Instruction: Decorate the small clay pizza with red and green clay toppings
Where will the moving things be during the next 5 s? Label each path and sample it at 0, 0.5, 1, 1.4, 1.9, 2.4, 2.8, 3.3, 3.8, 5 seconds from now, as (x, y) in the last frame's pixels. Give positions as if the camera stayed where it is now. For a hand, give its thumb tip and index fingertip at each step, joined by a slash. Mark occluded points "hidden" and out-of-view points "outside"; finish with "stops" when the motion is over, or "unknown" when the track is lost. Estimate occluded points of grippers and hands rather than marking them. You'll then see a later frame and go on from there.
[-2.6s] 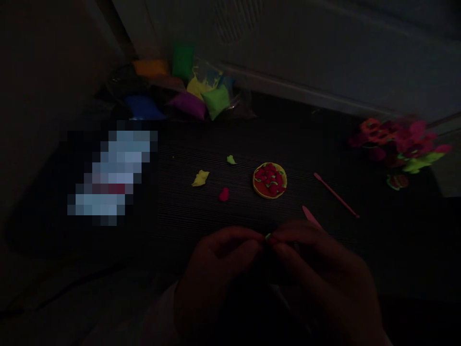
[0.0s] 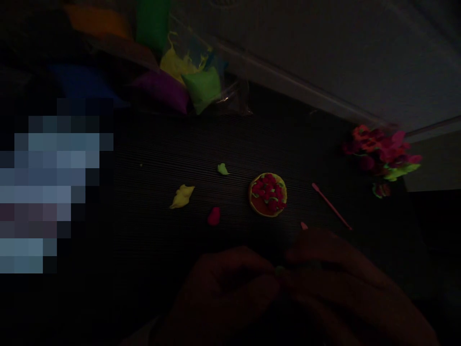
small green clay strip: (279, 270) (279, 218) hidden hidden hidden hidden hidden hidden hidden hidden
red clay lump: (214, 216) (214, 216) (214, 216) (214, 216) (214, 216) (214, 216) (214, 216) (215, 224) (257, 283) hidden
left hand: (280, 282)/(281, 288) (270, 272)/(276, 290) (273, 271)/(284, 293) (266, 274)/(283, 293) (267, 270)/(284, 290) (271, 272)/(282, 291) (269, 279)/(276, 303) (218, 227)/(224, 208) (256, 287)/(253, 267) (247, 250)/(251, 229)
right hand: (300, 289)/(278, 284) (289, 231)/(287, 223) (271, 208)/(267, 202) (271, 207)/(267, 201) (273, 209)/(269, 201) (274, 221)/(263, 200) (304, 270)/(291, 250) (292, 280)/(279, 266) (261, 291)/(241, 267) unknown

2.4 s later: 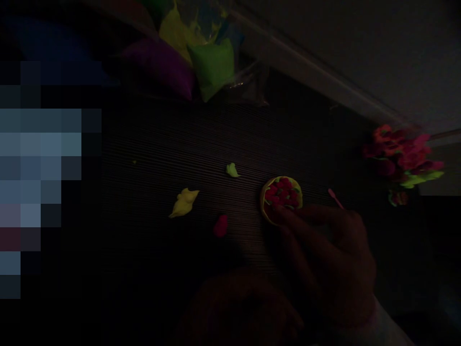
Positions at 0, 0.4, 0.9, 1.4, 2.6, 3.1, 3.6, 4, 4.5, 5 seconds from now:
red clay lump: (220, 226) (220, 226) (217, 221) (256, 279) hidden hidden (215, 282) (226, 293) hidden hidden
left hand: (292, 304)/(310, 337) (287, 309)/(296, 342) (225, 238)/(231, 215) (272, 319)/(267, 291) (253, 259)/(258, 235) (193, 239)/(195, 228) (253, 292)/(252, 268) (270, 289)/(259, 270) (249, 233)/(252, 224) (244, 224)/(244, 206)
right hand: (286, 231)/(277, 208) (322, 293)/(309, 269) (308, 304)/(292, 284) (277, 324)/(254, 293) unknown

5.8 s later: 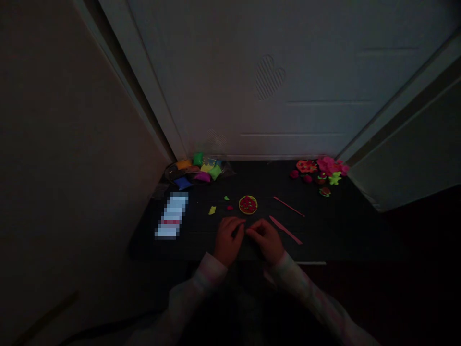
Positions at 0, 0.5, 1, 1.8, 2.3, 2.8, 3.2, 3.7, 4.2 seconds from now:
right hand: (248, 226)/(247, 228) (247, 226)/(249, 233) (251, 223)/(250, 234) (248, 226)/(250, 232) (252, 223)/(249, 227) (251, 225)/(256, 234) (257, 221)/(256, 236) (254, 221)/(252, 233) (254, 222)/(248, 221)

